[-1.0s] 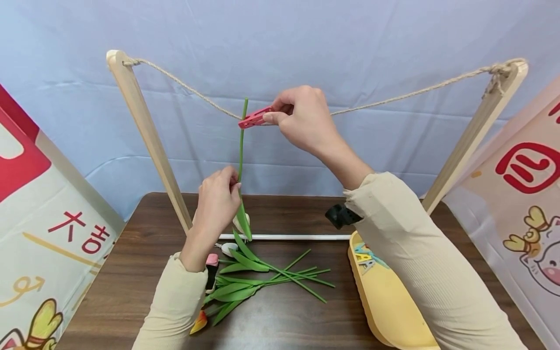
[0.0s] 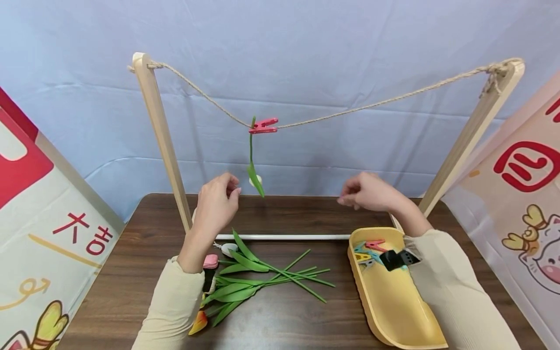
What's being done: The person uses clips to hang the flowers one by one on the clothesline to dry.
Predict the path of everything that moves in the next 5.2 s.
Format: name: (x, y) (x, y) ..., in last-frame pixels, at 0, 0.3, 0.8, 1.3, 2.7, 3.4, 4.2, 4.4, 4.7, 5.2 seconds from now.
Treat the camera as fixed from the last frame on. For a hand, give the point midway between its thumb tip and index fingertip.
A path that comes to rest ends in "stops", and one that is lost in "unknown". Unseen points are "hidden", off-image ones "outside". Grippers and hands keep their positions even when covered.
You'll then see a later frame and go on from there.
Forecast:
light blue clothespin: (375, 257) (375, 257) (377, 256) (378, 240) (305, 228) (326, 238) (337, 236) (341, 234) (343, 235) (345, 235)
pale blue tulip: (270, 267) (270, 267) (270, 267) (270, 267) (270, 267) (268, 266) (272, 259) (272, 247) (272, 235) (270, 202)

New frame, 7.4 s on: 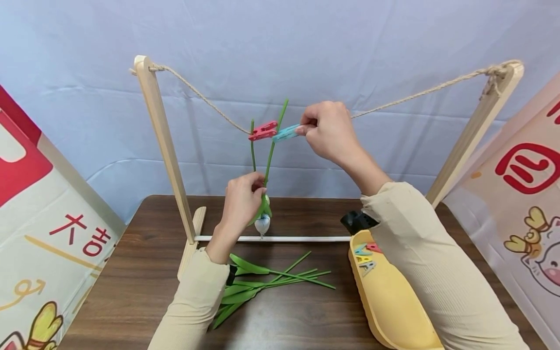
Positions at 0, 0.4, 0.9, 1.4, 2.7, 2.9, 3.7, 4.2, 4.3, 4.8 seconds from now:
gray clothespin: (368, 266) (368, 266) (368, 266) (368, 266) hidden hidden (382, 260) (384, 244) (383, 239) (348, 224)
left hand: (273, 185) (277, 187) (277, 185) (276, 184) (269, 186) (267, 187) (263, 191) (263, 194) (265, 195) (297, 216)
right hand: (305, 132) (304, 135) (307, 128) (327, 170) (372, 272) (372, 274) (384, 262) (389, 245) (390, 242) (367, 230)

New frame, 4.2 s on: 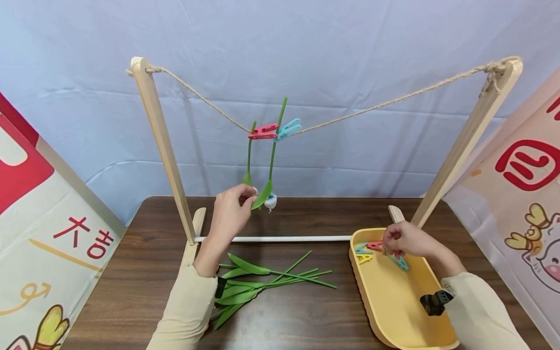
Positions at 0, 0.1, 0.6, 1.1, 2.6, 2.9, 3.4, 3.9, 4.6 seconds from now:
gray clothespin: (385, 244) (384, 239) (349, 225) (319, 224) (320, 226) (333, 227) (347, 229) (354, 230) (367, 227)
pink tulip: (264, 271) (264, 271) (264, 271) (264, 271) (264, 271) (264, 271) (264, 270) (264, 271) (271, 232)
left hand: (263, 195) (265, 197) (297, 217) (315, 230) (312, 233) (295, 247) (278, 263) (275, 262) (275, 233)
right hand: (391, 245) (392, 242) (367, 231) (341, 230) (336, 224) (349, 226) (363, 227) (370, 228) (384, 226)

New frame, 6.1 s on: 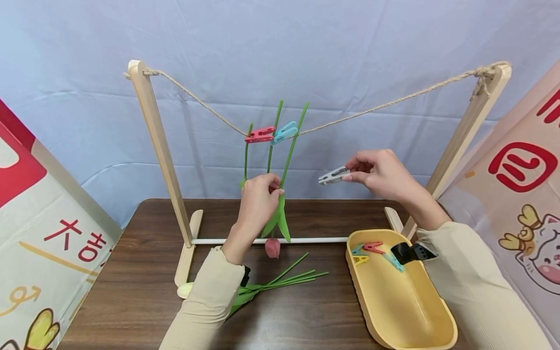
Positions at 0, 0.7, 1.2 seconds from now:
gray clothespin: (333, 176) (316, 122) (307, 132)
right hand: (350, 175) (335, 121) (325, 130)

